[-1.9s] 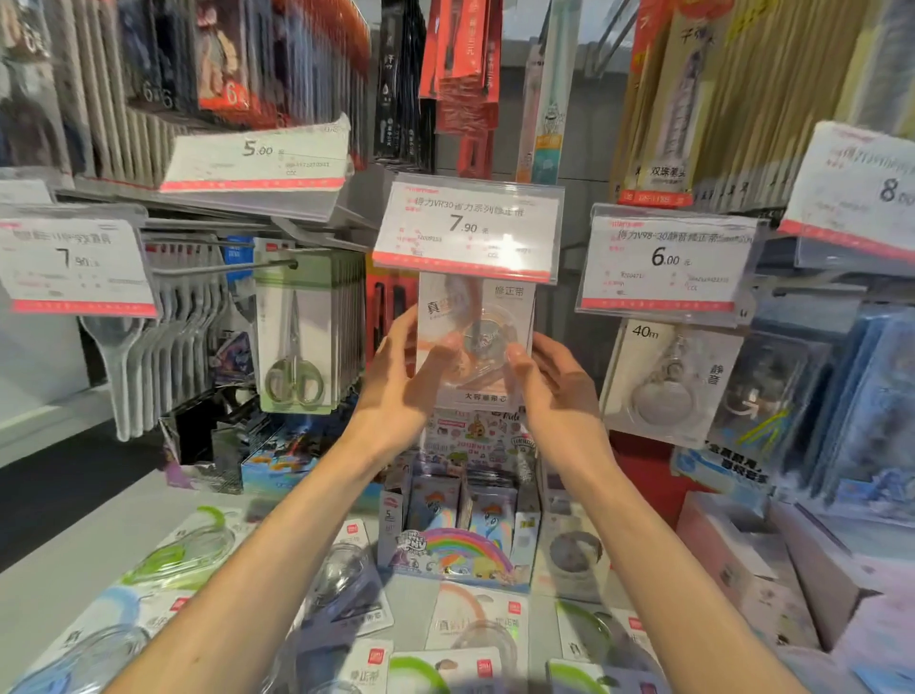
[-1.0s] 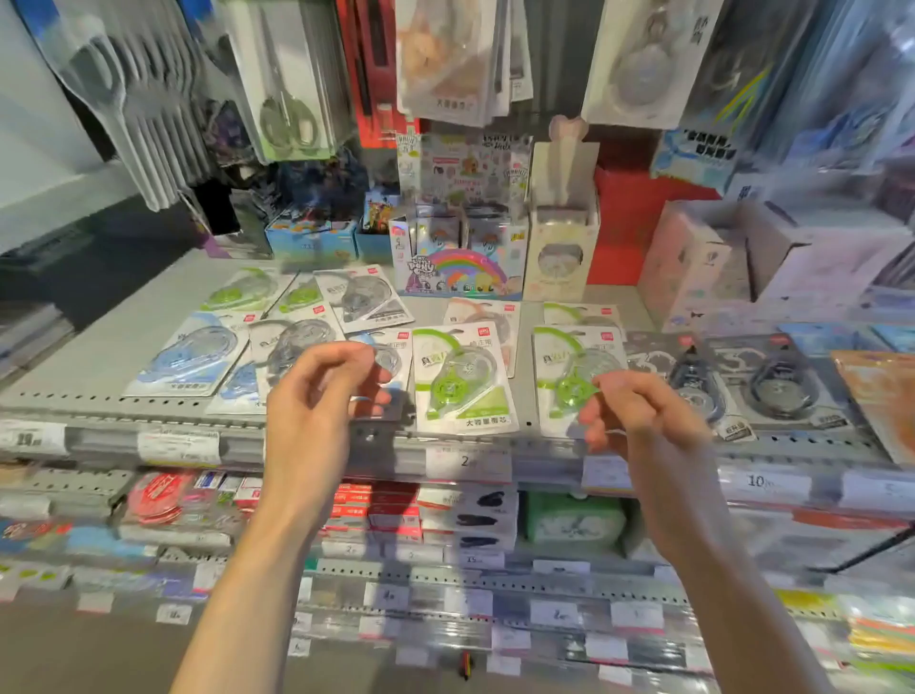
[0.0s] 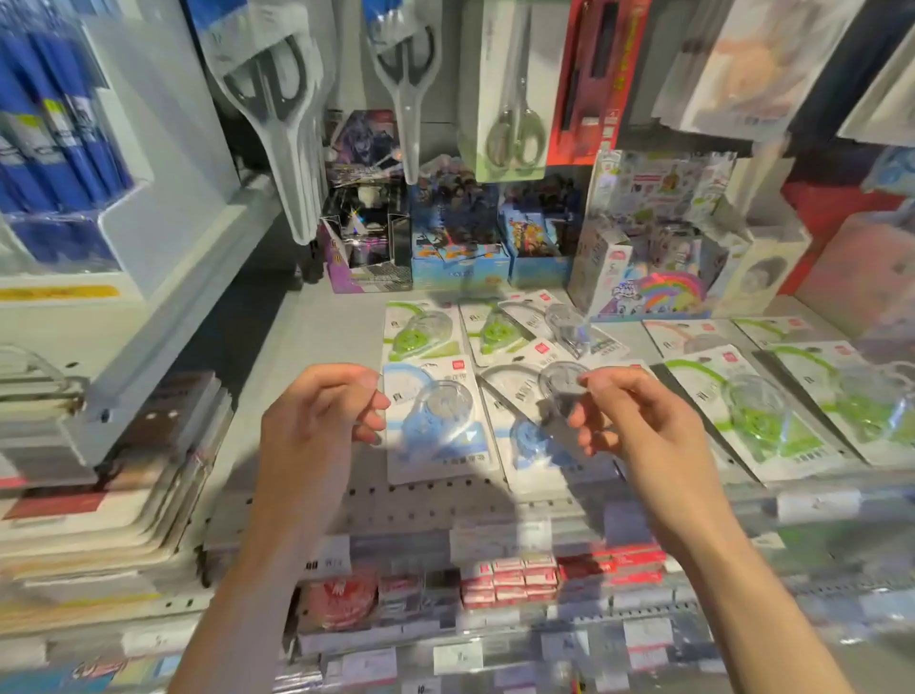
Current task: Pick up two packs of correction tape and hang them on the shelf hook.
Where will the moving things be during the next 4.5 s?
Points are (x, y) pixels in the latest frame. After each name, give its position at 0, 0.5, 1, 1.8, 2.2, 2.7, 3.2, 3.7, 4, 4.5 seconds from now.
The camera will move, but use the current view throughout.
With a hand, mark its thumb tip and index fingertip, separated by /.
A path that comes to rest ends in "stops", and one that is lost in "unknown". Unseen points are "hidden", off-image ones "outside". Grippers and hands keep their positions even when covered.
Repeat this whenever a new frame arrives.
green correction tape pack: (422, 332) (429, 326) (418, 310) (477, 290) (486, 300) (498, 301) (493, 291) (673, 193) (873, 143) outside
blue correction tape pack: (433, 418) (433, 418) (433, 418) (431, 425) (414, 388) (396, 337) (436, 295) (578, 211) (736, 131) outside
left hand: (364, 384)/(381, 385) (444, 325)/(423, 309) (436, 320)/(413, 298) (459, 365)/(438, 344) (434, 386)/(421, 345) (414, 344)/(389, 320) (456, 305)/(428, 256) (572, 214)/(557, 189) (739, 149)/(686, 126) outside
right hand: (590, 382)/(580, 393) (473, 301)/(465, 305) (472, 301)/(467, 309) (477, 278)/(480, 278) (492, 291)/(499, 285) (499, 288)/(500, 286) (454, 288)/(459, 276) (624, 212)/(609, 187) (843, 154)/(820, 133) outside

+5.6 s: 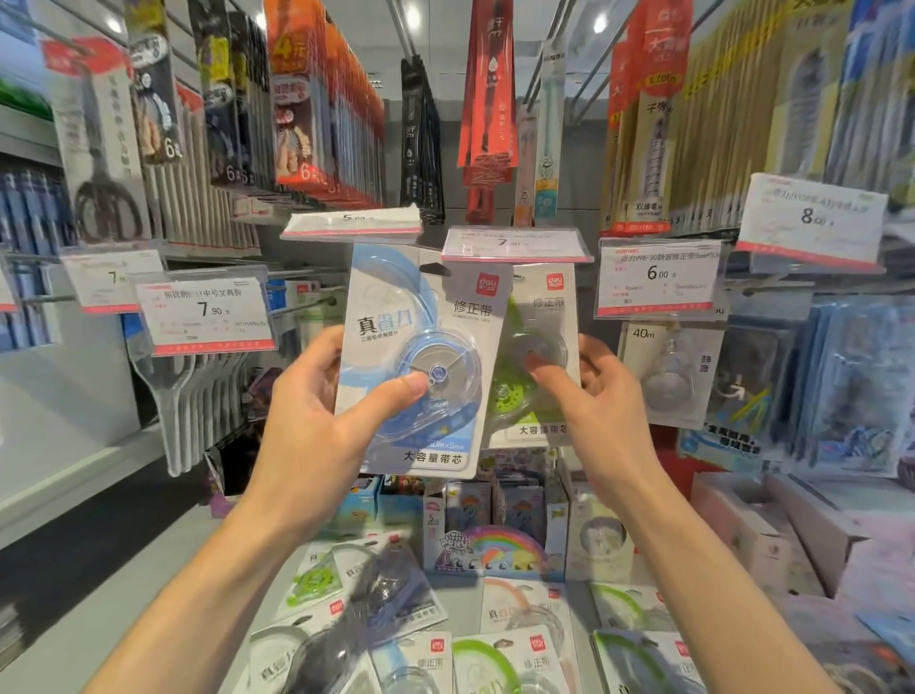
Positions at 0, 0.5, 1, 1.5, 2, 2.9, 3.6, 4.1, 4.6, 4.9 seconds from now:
green correction tape pack: (533, 358) (531, 349) (512, 343) (485, 334) hidden hidden hidden hidden hidden hidden
blue correction tape pack: (422, 361) (440, 371) (505, 387) (546, 405) (517, 355) (498, 355) stops
grey correction tape pack: (389, 584) (389, 584) (389, 584) (389, 584) (389, 584) (389, 584) (389, 584) (392, 582) (370, 541) (367, 509)
white and red 7.90 price tag: (515, 243) (513, 261) (513, 261) (514, 262) (518, 241) (514, 268) stops
left hand: (416, 379)/(403, 326) (435, 388)/(420, 343) (508, 407)/(493, 376) (464, 296)/(465, 299) (457, 245)/(472, 267) (460, 302)/(463, 307) (369, 445)/(373, 443) (350, 548)/(328, 563) (330, 506)/(325, 494) (327, 482)/(318, 466)
right hand: (530, 368)/(547, 344) (513, 348)/(531, 351) (563, 405)/(545, 396) (586, 405)/(590, 383) (550, 358)/(564, 337) (522, 347)/(537, 357) (519, 484)/(512, 490) (432, 576)/(420, 581) (411, 545)/(403, 546) (388, 507)/(410, 470)

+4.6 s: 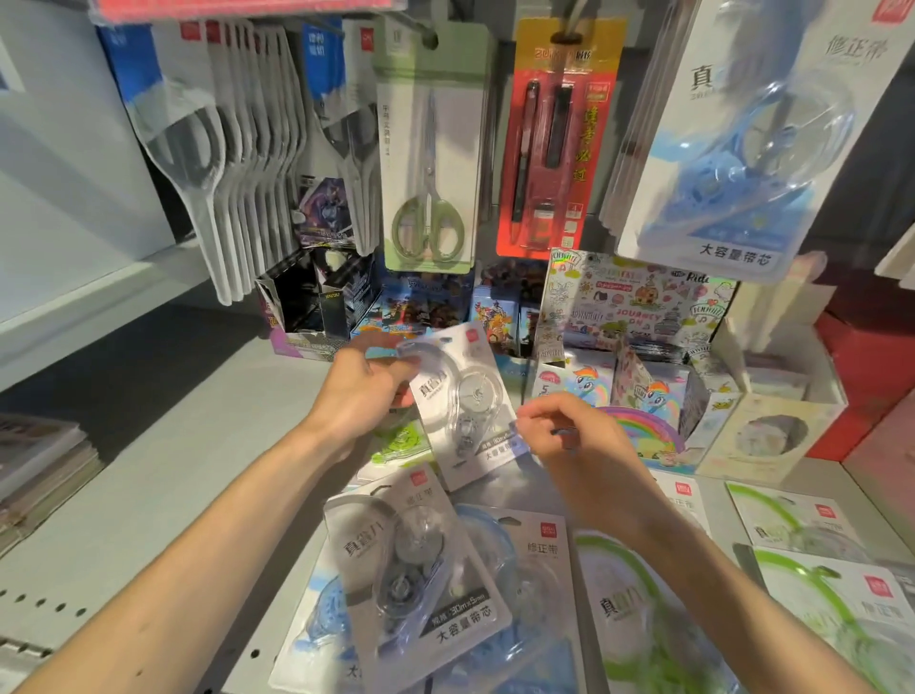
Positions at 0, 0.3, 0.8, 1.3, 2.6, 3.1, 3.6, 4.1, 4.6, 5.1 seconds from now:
grey correction tape pack: (462, 405) (467, 372) (485, 405) (500, 462) outside outside outside outside outside (892, 143)
grey correction tape pack: (415, 572) (415, 572) (415, 572) (417, 575) (678, 277) (903, 155) hidden hidden outside outside
left hand: (414, 361)/(408, 346) (417, 333)/(405, 312) (397, 362)/(396, 352) (386, 477)/(367, 490) (696, 306)/(653, 269) (743, 257)/(695, 157) (891, 146)/outside (864, 136)/outside (816, 152)/(715, 41) (826, 147)/(746, 26)
right hand: (528, 424)/(515, 422) (503, 376)/(526, 329) (493, 396)/(496, 383) (504, 439)/(496, 429) (878, 281)/(828, 241) outside outside (849, 147)/(902, 122) (905, 120)/(880, 122) (826, 108)/(795, 154)

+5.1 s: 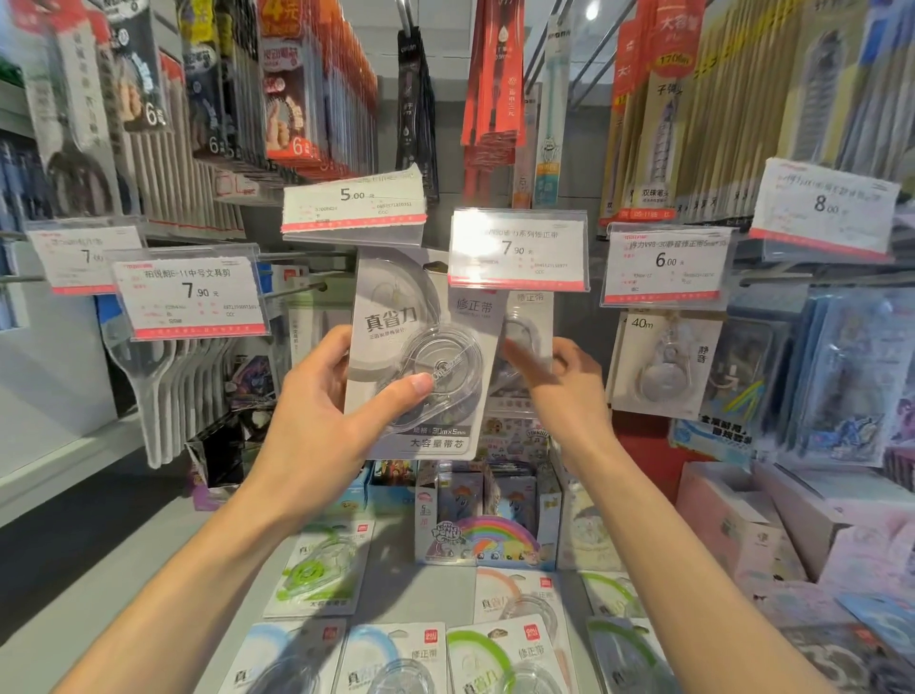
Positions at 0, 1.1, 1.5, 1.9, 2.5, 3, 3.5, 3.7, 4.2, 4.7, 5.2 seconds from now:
grey correction tape pack: (523, 351) (528, 298) hidden hidden hidden hidden hidden hidden hidden hidden hidden
grey correction tape pack: (423, 353) (550, 394) (533, 346) (523, 347) (502, 343) (504, 335) stops
green correction tape pack: (320, 568) (320, 568) (320, 568) (320, 568) (320, 568) (320, 568) (321, 564) (327, 566) (332, 548) (363, 554) (377, 560)
blue correction tape pack: (286, 658) (286, 658) (286, 658) (286, 658) (286, 658) (286, 658) (286, 658) (286, 658) (286, 658) (191, 675) (218, 627)
white and red 7.90 price tag: (519, 249) (510, 247) (519, 228) (519, 233) (517, 248) stops
left hand: (423, 378)/(408, 330) (473, 299)/(480, 289) (454, 242)/(475, 268) (454, 252)/(476, 272) (458, 283)/(474, 299) (386, 388)/(392, 386) (320, 566)/(308, 548) (346, 575)/(316, 551) (343, 552)/(324, 524) (307, 645)/(304, 596) (290, 659)/(275, 623)
right hand: (505, 332)/(523, 344) (567, 407)/(567, 382) (547, 359)/(555, 335) (530, 346)/(542, 327) (509, 342)/(529, 360) (539, 455)/(533, 456) (416, 562)/(410, 569) (402, 579)/(393, 581) (369, 542)/(368, 550) (372, 539)/(377, 531) (383, 546)/(387, 532)

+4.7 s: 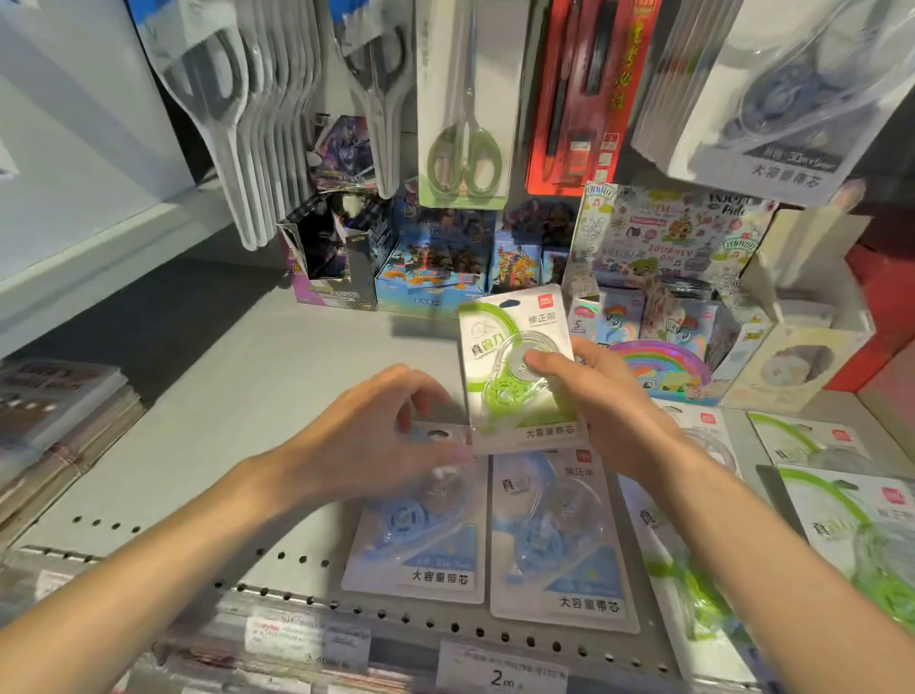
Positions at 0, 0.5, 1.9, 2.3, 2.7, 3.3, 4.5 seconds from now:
green correction tape pack: (520, 369) (535, 377) (908, 253) outside outside outside outside
blue correction tape pack: (422, 515) (416, 445) outside outside hidden hidden outside
left hand: (472, 455)/(453, 405) (447, 463)/(413, 423) (732, 258)/(659, 215) (753, 139)/(715, 82) outside outside outside
right hand: (524, 354)/(529, 345) (535, 362)/(536, 347) (749, 257)/(745, 194) outside outside outside outside

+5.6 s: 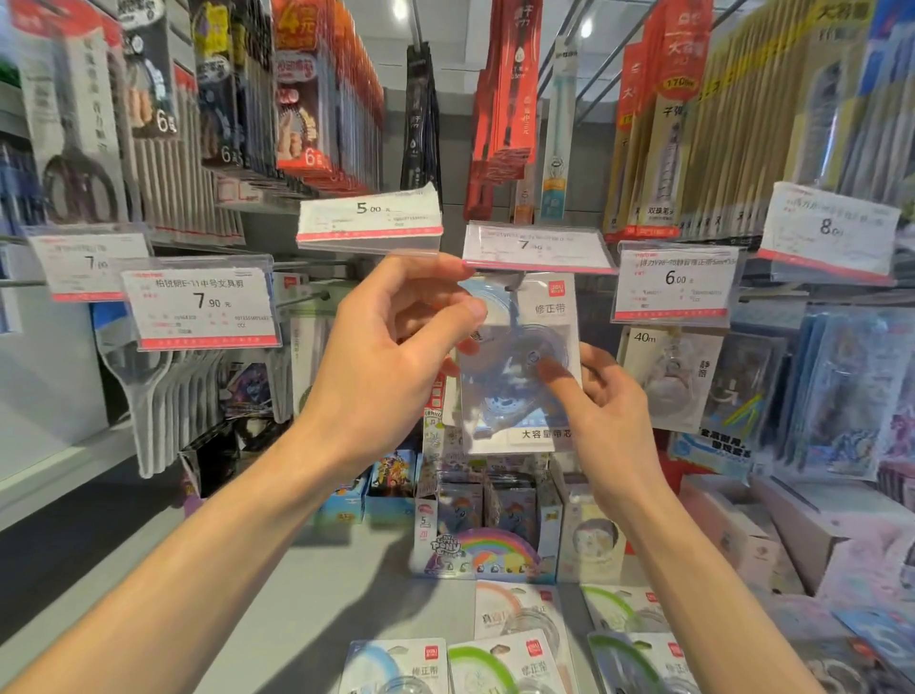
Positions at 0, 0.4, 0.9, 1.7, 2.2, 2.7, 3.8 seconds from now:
blue correction tape pack: (518, 362) (507, 359) (504, 345) (504, 353) stops
blue correction tape pack: (393, 668) (393, 668) (393, 668) (393, 668) outside (361, 665) (420, 575)
left hand: (475, 307)/(469, 276) (469, 345)/(445, 322) (474, 345)/(455, 314) (399, 479)/(403, 473) outside/(408, 667) (390, 681)/(367, 638) (422, 566)/(406, 548)
right hand: (541, 358)/(552, 344) (539, 363)/(566, 342) (520, 353)/(537, 333) (549, 490)/(546, 498) (492, 623)/(485, 625) (488, 607)/(481, 616) (530, 620)/(532, 621)

